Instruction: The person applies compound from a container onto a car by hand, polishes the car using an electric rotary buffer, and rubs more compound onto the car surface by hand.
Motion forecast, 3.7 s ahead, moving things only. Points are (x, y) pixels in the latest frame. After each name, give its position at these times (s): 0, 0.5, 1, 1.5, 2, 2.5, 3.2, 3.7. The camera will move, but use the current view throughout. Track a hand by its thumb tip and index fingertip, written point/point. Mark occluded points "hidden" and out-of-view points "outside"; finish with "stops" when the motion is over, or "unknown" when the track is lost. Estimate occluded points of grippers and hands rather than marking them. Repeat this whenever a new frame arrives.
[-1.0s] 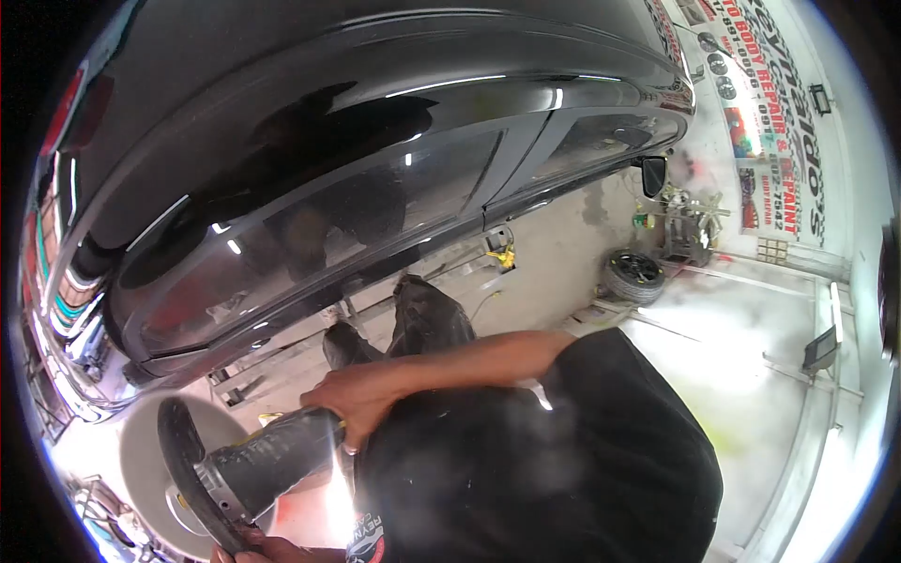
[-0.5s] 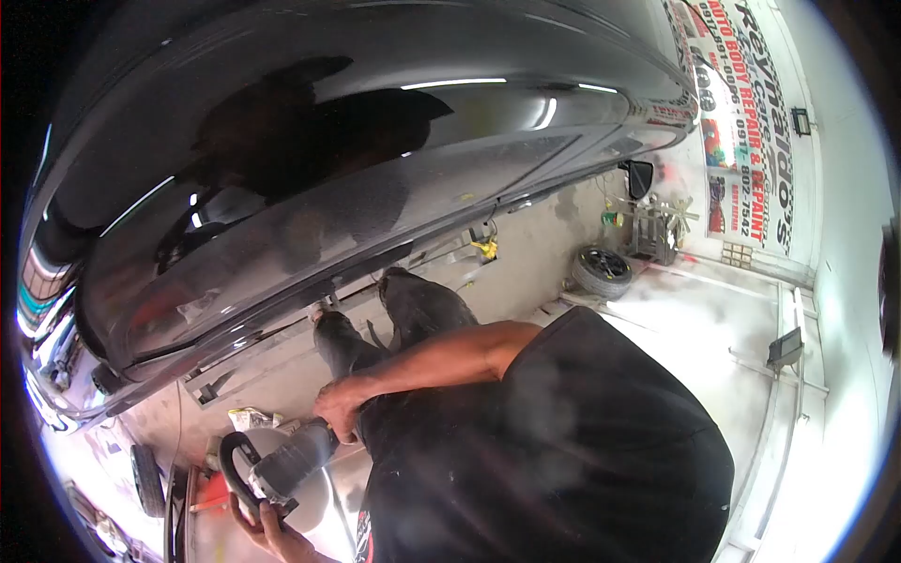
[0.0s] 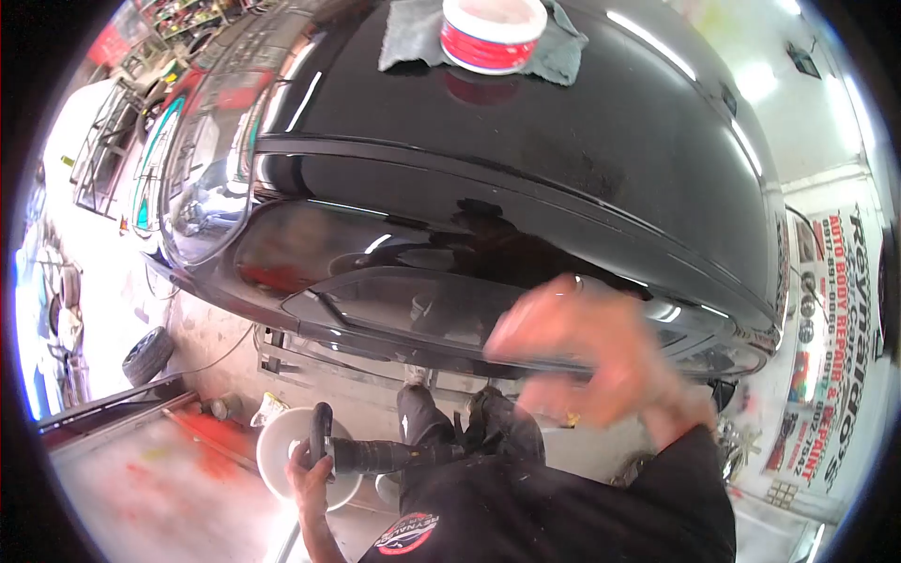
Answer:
electric rotary buffer with white pad: (342, 456) (339, 457) (339, 455) (351, 456) (386, 447) (438, 457) (453, 456) (382, 440)
left hand: (327, 460)/(314, 439) (327, 464)/(314, 444) (327, 463)/(313, 444) (335, 456)/(323, 441) (377, 452)/(374, 427) (433, 460)/(427, 439) (443, 458)/(440, 445) (372, 437)/(362, 418)
right hand: (527, 399)/(501, 344) (488, 65)/(503, 24) (480, 75)/(500, 41) (631, 116)/(653, 76) (752, 353)/(763, 352) (740, 369)/(751, 360) (731, 365)/(749, 353) (548, 363)/(605, 315)

